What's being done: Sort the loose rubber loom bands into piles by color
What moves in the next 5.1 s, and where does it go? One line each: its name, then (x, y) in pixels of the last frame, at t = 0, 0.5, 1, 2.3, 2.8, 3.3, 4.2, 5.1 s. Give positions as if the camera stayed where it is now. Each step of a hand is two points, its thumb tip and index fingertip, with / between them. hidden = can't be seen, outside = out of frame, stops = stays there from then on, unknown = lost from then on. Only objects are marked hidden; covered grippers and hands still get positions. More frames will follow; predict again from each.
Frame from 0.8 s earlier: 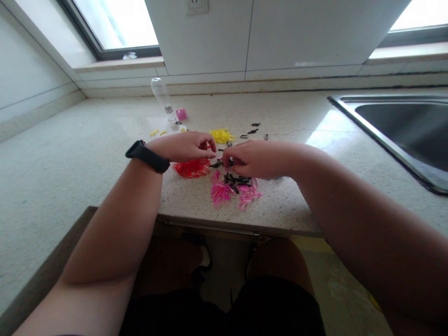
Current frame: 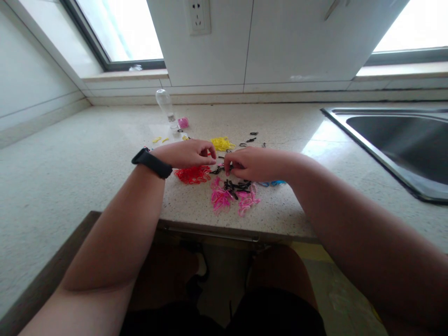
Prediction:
pink loom band: hidden hidden (229, 165) hidden (222, 160) (221, 153) (220, 156) (220, 158)
left hand: (216, 164)/(214, 161) (217, 158)/(216, 159) (211, 159)/(210, 157) (213, 158)/(215, 154) (219, 159)/(218, 151) (220, 158)/(217, 148) (217, 165)/(220, 165) (219, 160)/(215, 164)
right hand: (234, 173)/(228, 174) (232, 171)/(229, 174) (233, 165)/(231, 171) (233, 162)/(228, 166) (220, 168)/(221, 163) (223, 153)/(223, 156) stops

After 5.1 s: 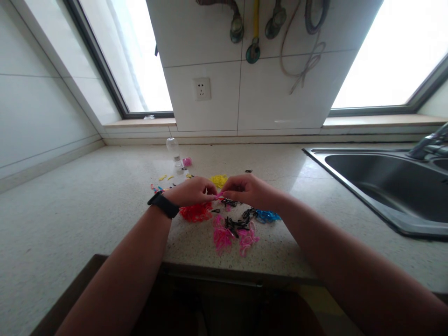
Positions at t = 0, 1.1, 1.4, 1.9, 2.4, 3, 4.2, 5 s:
red loom band: hidden hidden hidden hidden (225, 196) (225, 198) (225, 203) (226, 209)
right hand: (222, 196)/(222, 196) (244, 226)/(258, 220) (231, 201)/(235, 198) (229, 201)/(230, 201) (229, 197)/(229, 197) (229, 198)/(229, 198) (230, 206)/(231, 207) (231, 207)/(231, 208)

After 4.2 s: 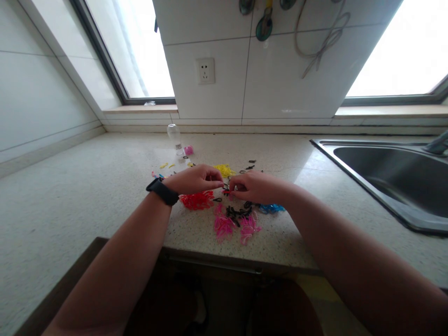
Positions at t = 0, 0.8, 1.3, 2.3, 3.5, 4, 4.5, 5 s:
right hand: (233, 196)/(234, 197) (233, 197)/(233, 198) (233, 199)/(232, 197) (232, 205)/(232, 199) stops

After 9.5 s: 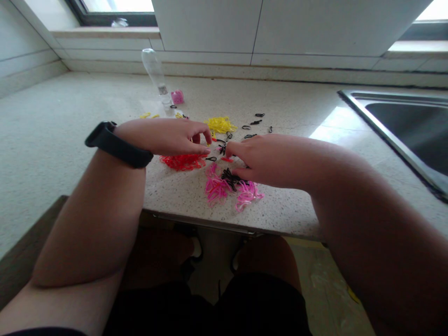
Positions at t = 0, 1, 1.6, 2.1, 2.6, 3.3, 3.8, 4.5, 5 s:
clump of black loom bands: (232, 178) (232, 178) (232, 180) (231, 183) (230, 190) (231, 193) stops
pile of light pink loom bands: (247, 193) (247, 193) (248, 198) (249, 202) stops
right hand: (232, 171)/(231, 160) (234, 171)/(231, 160) (235, 170)/(231, 163) (235, 173)/(227, 162) (233, 178)/(225, 168) (231, 179)/(223, 167) (231, 175)/(228, 169) stops

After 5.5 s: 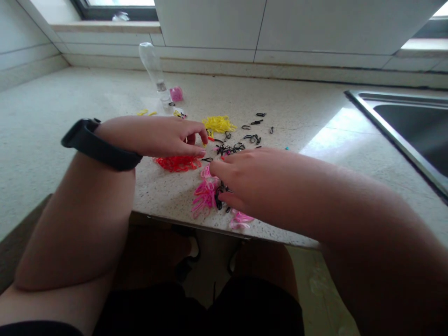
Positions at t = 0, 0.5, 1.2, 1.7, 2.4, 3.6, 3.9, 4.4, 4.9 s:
clump of black loom bands: (223, 198) (225, 195) (229, 196) (229, 196) (229, 196) (228, 193) (231, 192) stops
right hand: (226, 192)/(218, 182) (224, 184)/(220, 173) (226, 176)/(227, 171) (226, 175)/(228, 171) (230, 176)/(226, 168) (220, 182)/(224, 182) (222, 176)/(223, 177) (214, 167)/(216, 167) (214, 156)/(213, 156)

